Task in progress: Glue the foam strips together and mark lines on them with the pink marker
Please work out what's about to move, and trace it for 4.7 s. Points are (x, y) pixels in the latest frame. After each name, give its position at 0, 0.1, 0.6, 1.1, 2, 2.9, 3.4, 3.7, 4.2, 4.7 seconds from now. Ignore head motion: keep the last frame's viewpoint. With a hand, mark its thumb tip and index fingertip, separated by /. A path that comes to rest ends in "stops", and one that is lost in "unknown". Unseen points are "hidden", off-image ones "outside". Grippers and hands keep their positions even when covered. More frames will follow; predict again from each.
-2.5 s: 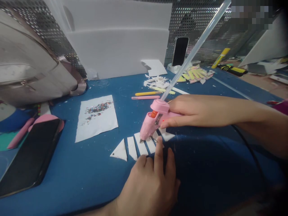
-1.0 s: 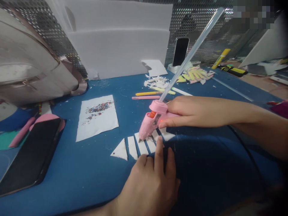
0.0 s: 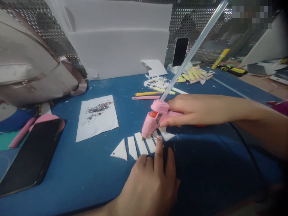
pink hot glue gun: (158, 115) (158, 112) (164, 106) (166, 110) (166, 111) (165, 113) stops
right hand: (164, 125)/(162, 133) (164, 124)/(160, 130) (166, 117)/(167, 124) (169, 119)/(182, 127) (168, 119)/(181, 127) (167, 121)/(186, 125) (167, 120)/(189, 123) (168, 120)/(188, 123) (168, 120)/(192, 123) (169, 121)/(187, 125)

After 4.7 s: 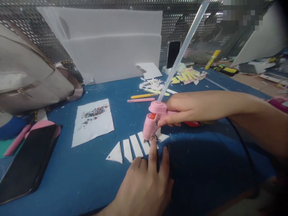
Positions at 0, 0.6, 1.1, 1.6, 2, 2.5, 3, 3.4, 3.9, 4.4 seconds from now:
pink hot glue gun: (156, 116) (156, 114) (161, 110) (158, 115) (155, 117) (156, 116) (156, 116) (158, 111) (171, 109) (173, 115)
left hand: (164, 176)/(166, 148) (164, 176)/(166, 148) (163, 176)/(165, 148) (164, 176)/(166, 148) (163, 176)/(166, 148) (164, 176)/(166, 148) (164, 176)/(166, 148) (163, 177)/(166, 149) (159, 182)/(171, 159) (155, 178)/(166, 159)
right hand: (159, 124)/(177, 126) (162, 123)/(176, 128) (166, 122)/(184, 127) (163, 124)/(175, 128) (156, 124)/(171, 129) (160, 125)/(174, 129) (160, 125)/(172, 130) (161, 120)/(170, 124) (176, 119)/(182, 126) (175, 125)/(184, 131)

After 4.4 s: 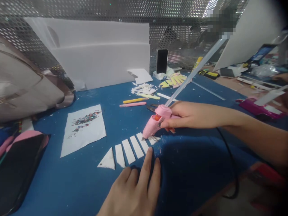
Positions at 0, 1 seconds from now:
left hand: (148, 181)/(158, 161) (172, 201)/(177, 181)
right hand: (162, 127)/(171, 133) (165, 110)/(163, 130)

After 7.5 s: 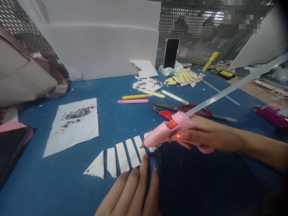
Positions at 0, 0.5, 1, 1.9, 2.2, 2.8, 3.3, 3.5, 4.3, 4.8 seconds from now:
pink hot glue gun: (175, 128) (172, 128) (176, 127) (176, 129) (183, 118) (186, 113) (189, 117) stops
right hand: (177, 137)/(190, 148) (173, 134)/(185, 146) (178, 136)/(193, 147) (178, 139)/(190, 147) (181, 128)/(193, 141) (183, 119)/(188, 112) (197, 122)/(191, 112) (166, 132)/(162, 132) (146, 142)/(150, 142) (148, 142)/(149, 142)

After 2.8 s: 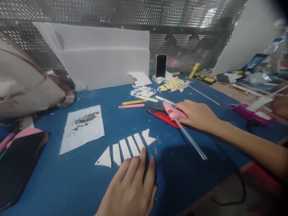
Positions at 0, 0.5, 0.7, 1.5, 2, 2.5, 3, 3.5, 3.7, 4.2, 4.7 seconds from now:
left hand: (155, 181)/(154, 158) (156, 181)/(155, 158) (155, 182)/(155, 159) (151, 175)/(153, 157) (153, 178)/(154, 158) stops
right hand: (173, 118)/(177, 112) (181, 118)/(178, 111) (157, 126)/(155, 126) (144, 136)/(147, 137) (145, 136)/(146, 137) (145, 136)/(147, 137) (146, 137)/(149, 139) (146, 136)/(150, 140) (146, 136)/(151, 140) (147, 135)/(150, 139) (150, 133)/(154, 135)

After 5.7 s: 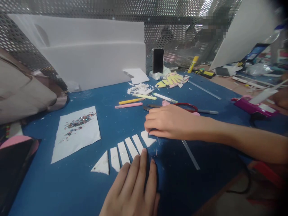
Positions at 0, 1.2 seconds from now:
left hand: (158, 185)/(156, 162) (161, 193)/(163, 158)
right hand: (151, 131)/(154, 132) (183, 114)/(183, 107)

